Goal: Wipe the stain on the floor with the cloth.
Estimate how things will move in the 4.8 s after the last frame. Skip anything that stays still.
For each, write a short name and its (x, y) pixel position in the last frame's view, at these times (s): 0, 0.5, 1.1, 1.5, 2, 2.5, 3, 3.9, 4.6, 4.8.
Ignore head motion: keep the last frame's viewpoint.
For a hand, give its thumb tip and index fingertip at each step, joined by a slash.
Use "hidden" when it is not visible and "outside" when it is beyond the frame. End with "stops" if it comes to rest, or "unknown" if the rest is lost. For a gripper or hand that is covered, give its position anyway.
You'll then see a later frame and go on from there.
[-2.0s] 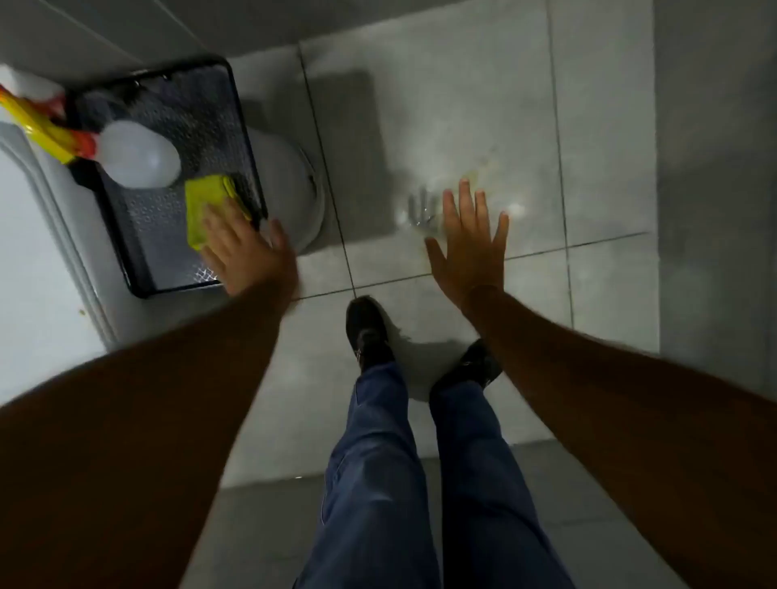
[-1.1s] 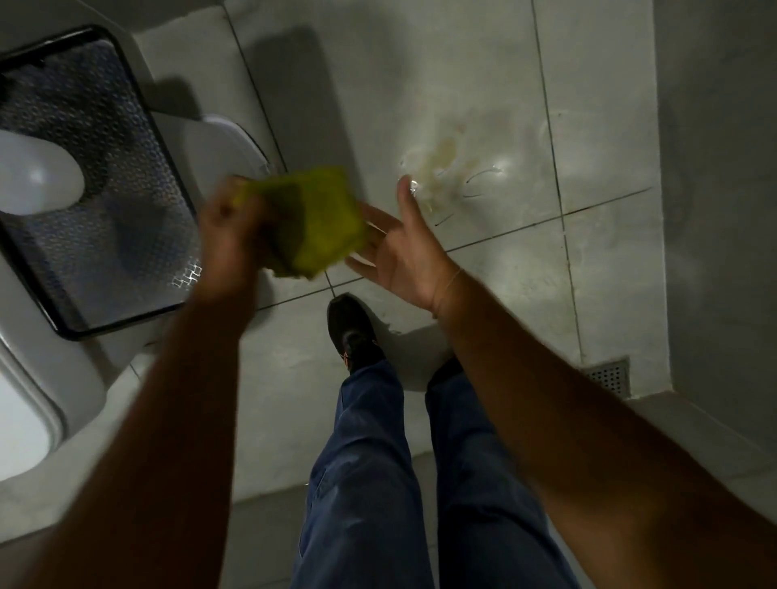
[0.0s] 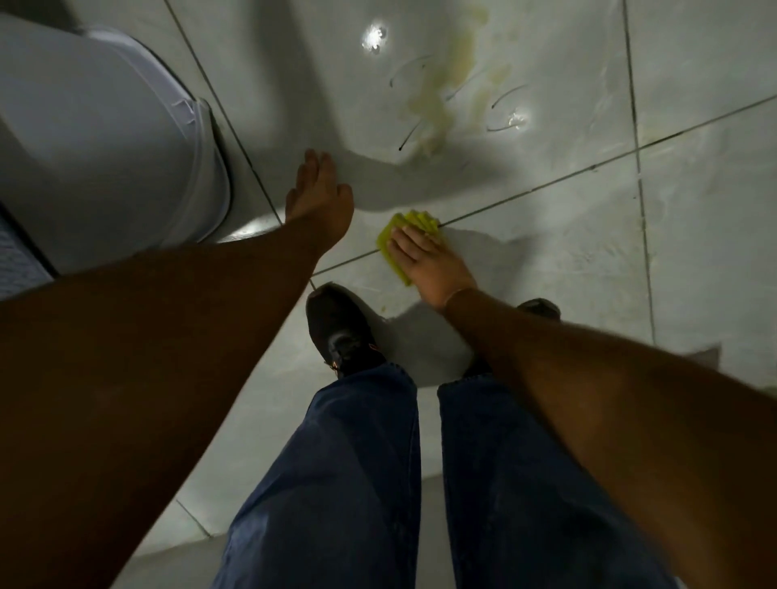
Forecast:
yellow cloth: (409, 240) (433, 225) (501, 176) (444, 182) (408, 199) (551, 114) (473, 124) (540, 46) outside (475, 17)
left hand: (341, 185)/(321, 156) (353, 203)/(337, 170) (363, 205)/(345, 173) (365, 203)/(344, 164) (358, 204)/(347, 158) (358, 208)/(348, 157) (366, 206)/(348, 159) (356, 204)/(349, 156) stops
right hand: (415, 262)/(392, 235) (428, 245)/(413, 210) (492, 205)/(503, 156) (454, 202)/(426, 172) (409, 221)/(384, 186) (516, 133)/(531, 98) (469, 148)/(461, 108) (514, 75)/(545, 26) (533, 22)/outside (466, 61)/outside

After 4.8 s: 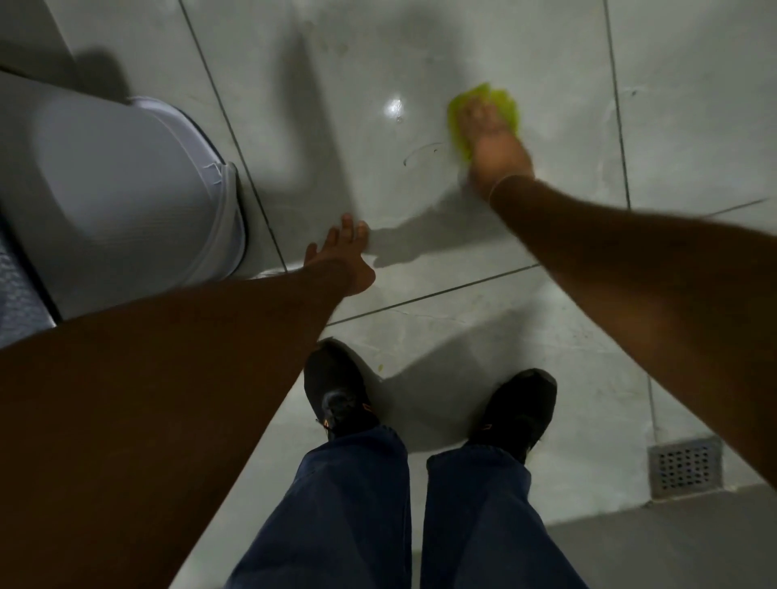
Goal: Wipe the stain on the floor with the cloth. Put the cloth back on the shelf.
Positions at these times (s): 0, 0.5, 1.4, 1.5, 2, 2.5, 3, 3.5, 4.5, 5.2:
yellow cloth: (483, 119) (530, 63) (408, 203) (426, 178) (424, 186) (399, 215) (498, 156) (505, 264) hidden hidden
left hand: (363, 271)/(360, 224) (363, 275)/(360, 223) (358, 267)/(357, 222) (362, 268)/(358, 226) (362, 271)/(357, 224) (361, 284)/(361, 228) (359, 284)/(360, 228) (386, 328)/(355, 218) unknown
right hand: (474, 151)/(465, 101) (508, 104)/(521, 52) (403, 238)/(413, 236) (420, 200)/(417, 188) (419, 200)/(409, 180) (393, 247)/(384, 218) (481, 184)/(483, 139) (539, 320)/(523, 234) unknown

